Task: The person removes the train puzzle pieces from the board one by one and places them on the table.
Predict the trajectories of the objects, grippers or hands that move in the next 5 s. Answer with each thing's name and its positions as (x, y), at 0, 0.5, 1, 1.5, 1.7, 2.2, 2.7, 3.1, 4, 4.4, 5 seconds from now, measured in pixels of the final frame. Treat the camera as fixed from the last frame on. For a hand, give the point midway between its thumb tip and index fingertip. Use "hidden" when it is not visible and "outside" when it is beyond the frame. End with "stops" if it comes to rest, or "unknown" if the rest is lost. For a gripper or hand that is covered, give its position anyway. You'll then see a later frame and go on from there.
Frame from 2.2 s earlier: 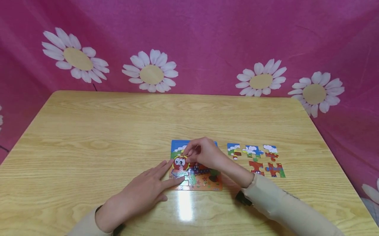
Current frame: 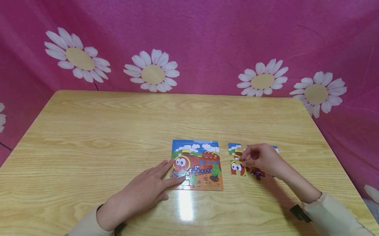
corner puzzle piece with cactus and rock: (213, 177) (213, 177) (213, 177) (212, 178) (211, 176) (212, 176) (230, 174) (261, 182) (284, 192) stops
left hand: (180, 184) (181, 184) (198, 192) stops
right hand: (242, 160) (232, 161) (218, 169) (217, 171) (217, 171) (217, 170) (235, 169) (264, 176) (284, 185) (283, 186) (266, 180)

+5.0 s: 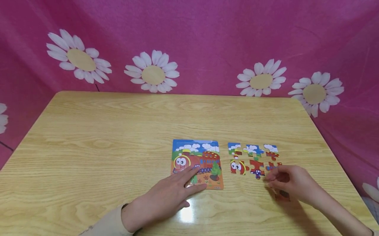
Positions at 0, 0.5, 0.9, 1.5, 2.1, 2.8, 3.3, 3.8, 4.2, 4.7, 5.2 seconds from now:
edge puzzle piece with cactus and blue wheels: (197, 178) (197, 178) (197, 178) (197, 177) (197, 177) (212, 174) (238, 174) (257, 185) stops
left hand: (199, 192) (196, 194) (193, 194) stops
right hand: (265, 179) (219, 168) (206, 167) (205, 169) (205, 170) (221, 167) (246, 166) (262, 178) (263, 181) (261, 182) (236, 174)

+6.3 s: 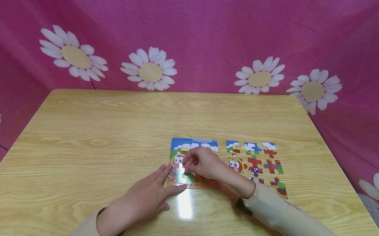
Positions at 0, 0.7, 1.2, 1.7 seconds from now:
corner puzzle piece with cactus and train front: (179, 176) (179, 176) (202, 169) hidden
right hand: (188, 165) (184, 166) (206, 160) unknown

